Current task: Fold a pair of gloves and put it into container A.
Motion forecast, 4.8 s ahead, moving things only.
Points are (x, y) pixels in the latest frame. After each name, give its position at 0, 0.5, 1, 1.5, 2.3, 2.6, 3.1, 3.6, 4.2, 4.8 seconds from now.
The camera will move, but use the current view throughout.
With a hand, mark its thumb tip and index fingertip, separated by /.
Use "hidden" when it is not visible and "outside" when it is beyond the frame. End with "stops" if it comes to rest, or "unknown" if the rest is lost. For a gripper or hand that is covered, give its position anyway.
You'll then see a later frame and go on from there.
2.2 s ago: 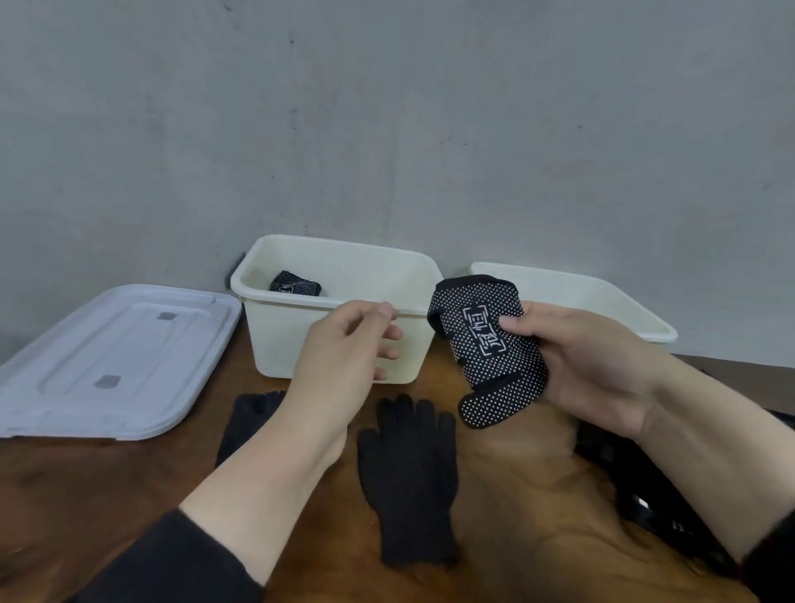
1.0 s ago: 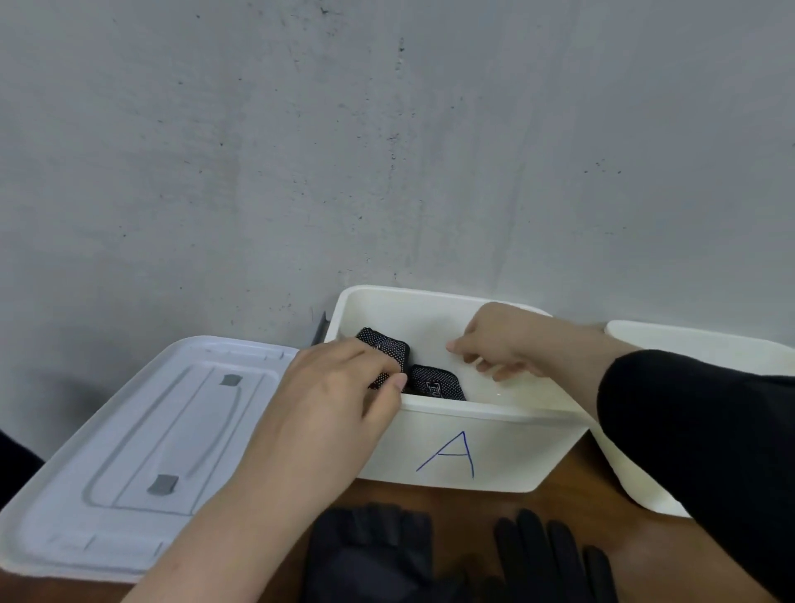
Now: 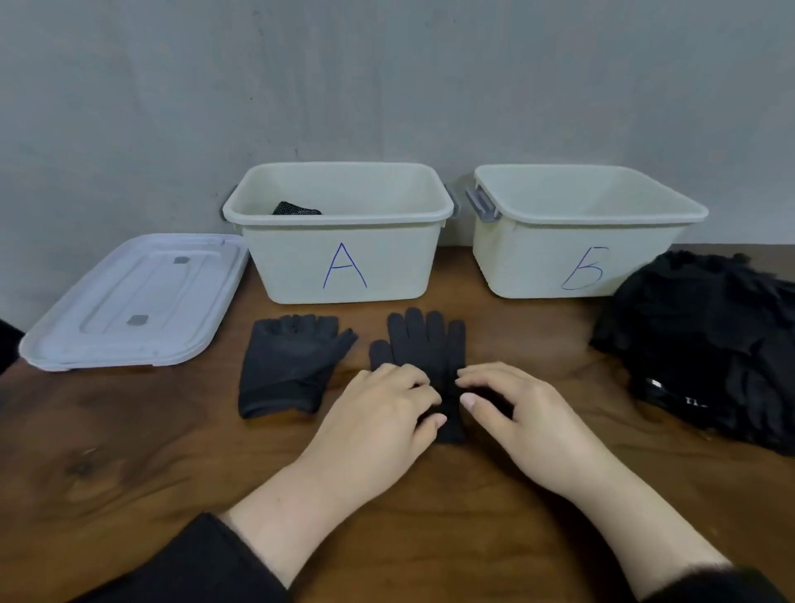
black glove with white grip dots: hidden hidden hidden outside (602, 367) (562, 372) (559, 364) (591, 339) (404, 284) (436, 375)
left hand: (447, 409)/(445, 396) (521, 394)/(525, 380) (602, 387)/(599, 375) (606, 383)/(606, 368) (563, 342)/(587, 358) (523, 336)/(542, 328) (510, 334)/(534, 326) (386, 320)/(405, 337) (327, 310)/(350, 328) (417, 368)/(405, 395)
right hand: (466, 396)/(451, 382) (595, 363)/(572, 362) (719, 337)/(715, 321) outside/(793, 254) (634, 292)/(614, 297) (608, 379)/(577, 378) (609, 368)/(608, 388) (597, 261)/(594, 261) (422, 299)/(413, 293) (447, 405)/(431, 393)

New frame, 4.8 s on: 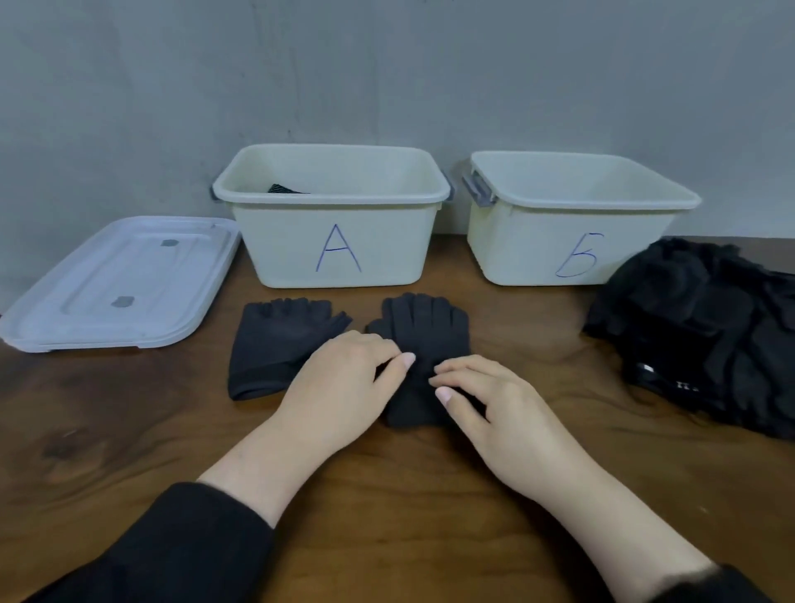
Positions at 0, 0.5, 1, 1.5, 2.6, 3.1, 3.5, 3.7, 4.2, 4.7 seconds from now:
black glove with white grip dots: hidden hidden hidden outside (670, 312) (526, 339) (525, 338) (533, 341) (612, 329) (721, 233)
black fingerless glove: hidden hidden hidden hidden (652, 382) (596, 350) (651, 250) (600, 309) (630, 318) (672, 330)
left hand: (410, 349)/(398, 378) (574, 356)/(568, 346) (620, 384)/(615, 364) (630, 366)/(628, 343) (556, 309)/(566, 321) (479, 299)/(475, 306) (467, 294)/(477, 315) (485, 298)/(485, 317) (519, 322)/(524, 337) (587, 244)/(603, 239)
right hand: (441, 387)/(425, 375) (603, 359)/(593, 374) (708, 372)/(716, 353) outside (736, 249)/(679, 257) (599, 389)/(586, 372) (684, 241)/(666, 231) (569, 313)/(571, 275) (567, 282)/(561, 297) (626, 256)/(620, 245)

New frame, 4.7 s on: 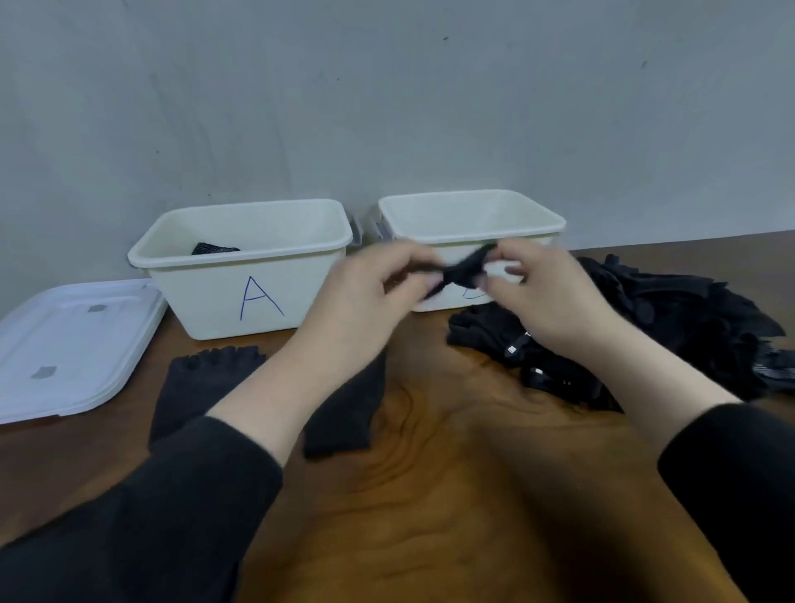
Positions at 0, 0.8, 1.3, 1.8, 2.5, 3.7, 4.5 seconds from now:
black glove with white grip dots: (348, 404) (348, 404) (331, 398) (393, 361) (423, 296) (428, 418) (418, 405)
black glove with white grip dots: (460, 271) (400, 412) (412, 437) (412, 437) (412, 437) (438, 469) (422, 432)
left hand: (433, 276)/(445, 271) (345, 445)/(350, 417) (327, 386)/(329, 399) (400, 313)/(420, 321) (341, 381)/(347, 374) (442, 492)/(437, 443) (408, 436)/(407, 401)
right hand: (479, 280)/(469, 272) (425, 457)/(423, 445) (432, 435)/(420, 444) (436, 327)/(424, 310) (449, 233)/(451, 243) (467, 470)/(457, 457) (446, 434)/(442, 398)

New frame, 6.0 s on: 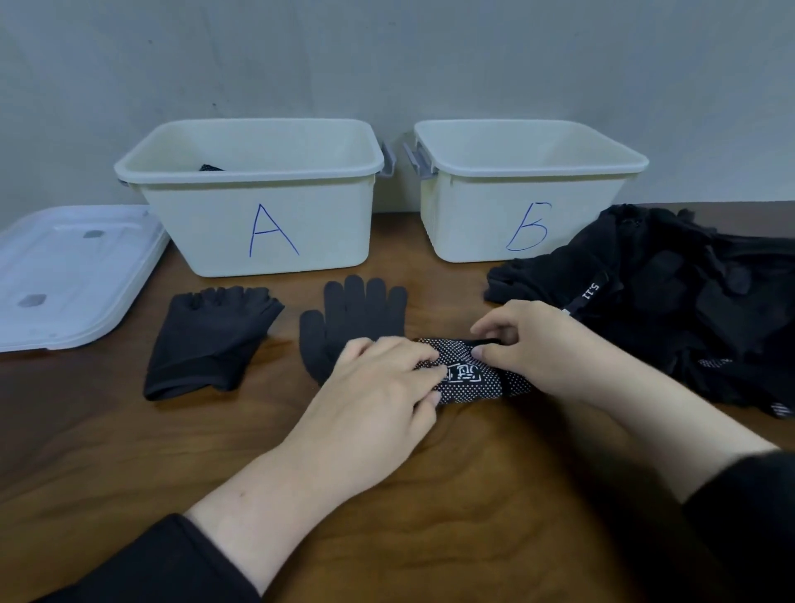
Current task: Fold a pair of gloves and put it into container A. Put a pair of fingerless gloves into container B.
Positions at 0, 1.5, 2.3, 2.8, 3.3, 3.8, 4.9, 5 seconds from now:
black glove with white grip dots: (466, 370) (403, 294) (291, 60) (260, 177) (260, 177) hidden hidden hidden
black glove with white grip dots: (478, 378) (417, 317) (309, 93) (274, 193) hidden hidden hidden hidden
black fingerless glove: (211, 339) (211, 339) (211, 339) (211, 339) (211, 339) (211, 339) (233, 307) (246, 277)
left hand: (438, 389)/(446, 376) (365, 257)/(381, 249) (156, 152)/(179, 166) (167, 148)/(176, 181) (215, 165)/(230, 182) (365, 380)/(368, 359) (212, 328)/(235, 316) (216, 292)/(241, 274)
right hand: (470, 348)/(467, 335) (422, 276)/(398, 284) (310, 43)/(315, 65) (269, 165)/(292, 178) (287, 120)/(281, 140) (382, 375)/(371, 351) (362, 379)/(346, 349) (385, 347)/(369, 320)

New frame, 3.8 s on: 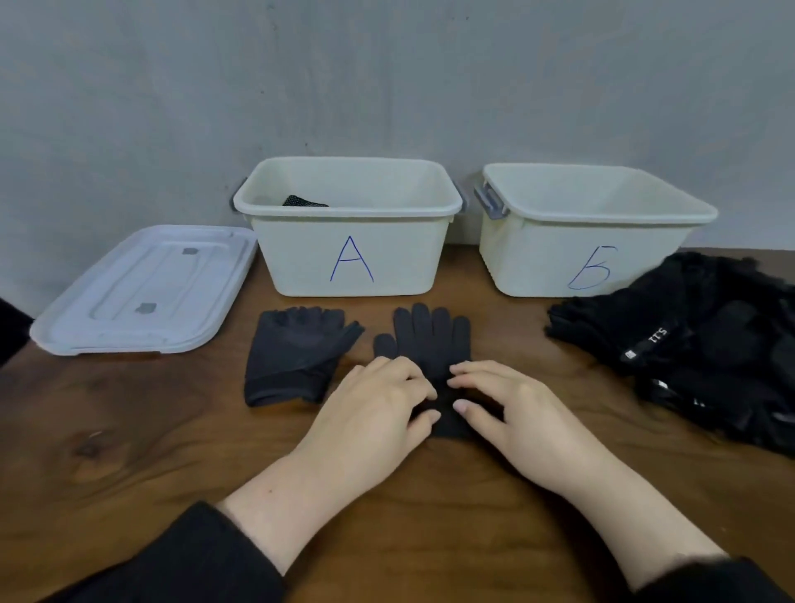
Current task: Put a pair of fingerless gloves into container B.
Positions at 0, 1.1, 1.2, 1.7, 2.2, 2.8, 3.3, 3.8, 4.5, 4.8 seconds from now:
black fingerless glove: (296, 354) (336, 330) (358, 306) (572, 395) (561, 401) (603, 441) (603, 441) (602, 451) (541, 379) (531, 382)
black fingerless glove: (609, 326) (609, 326) (609, 326) (609, 326) (601, 327) (536, 285) (525, 370) (546, 373) (538, 342) (531, 344)
plain black knit glove: (426, 351) (426, 351) (426, 351) (426, 351) (426, 351) (426, 351) (426, 351) (426, 351) (426, 351) (470, 380)
left hand: (443, 404)/(442, 385) (308, 346)/(326, 336) (321, 315)/(339, 300) (544, 416)/(560, 387) (520, 425)/(519, 392) (455, 354)/(467, 367) (493, 394)/(490, 366) (563, 426)/(545, 408) (451, 379)/(439, 337) (426, 346)/(421, 326)
right hand: (457, 401)/(444, 377) (441, 404)/(423, 374) (466, 376)/(448, 349) (644, 379)/(621, 342) (625, 364)/(618, 363) (602, 333)/(584, 339) (551, 425)/(560, 389) (604, 398)/(587, 399) (577, 339)/(588, 313) (561, 342)/(582, 310)

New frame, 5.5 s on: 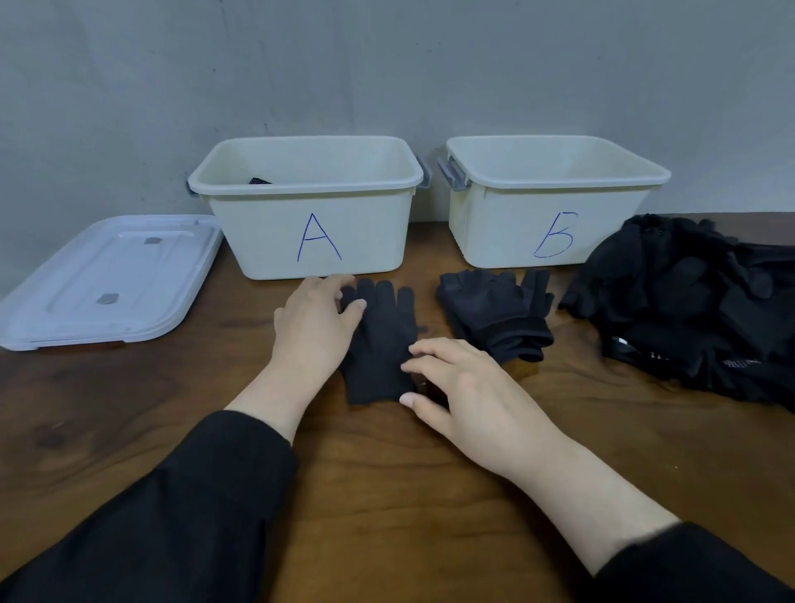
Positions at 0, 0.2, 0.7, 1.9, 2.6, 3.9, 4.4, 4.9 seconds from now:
black fingerless glove: (497, 311) (497, 311) (497, 311) (497, 311) (497, 311) (497, 311) (447, 257) (425, 206)
black fingerless glove with 5.11 strap: hidden hidden hidden (618, 232) (458, 297) (399, 291) (254, 260) (249, 291)
black glove: hidden hidden hidden (634, 285) (559, 315) stops
left hand: (352, 295)/(351, 276) (324, 309)/(341, 300) (408, 310)/(408, 295) (513, 294)/(503, 251) (413, 281)/(434, 274) (367, 278)/(379, 259) (217, 263)/(226, 236) (209, 286)/(221, 261)
right hand: (404, 391)/(397, 361) (403, 392)/(393, 380) (477, 334)/(469, 347) (669, 167)/(663, 190) (582, 248)/(556, 256) (527, 340)/(514, 330) (473, 210)/(459, 220) (470, 139)/(458, 149)

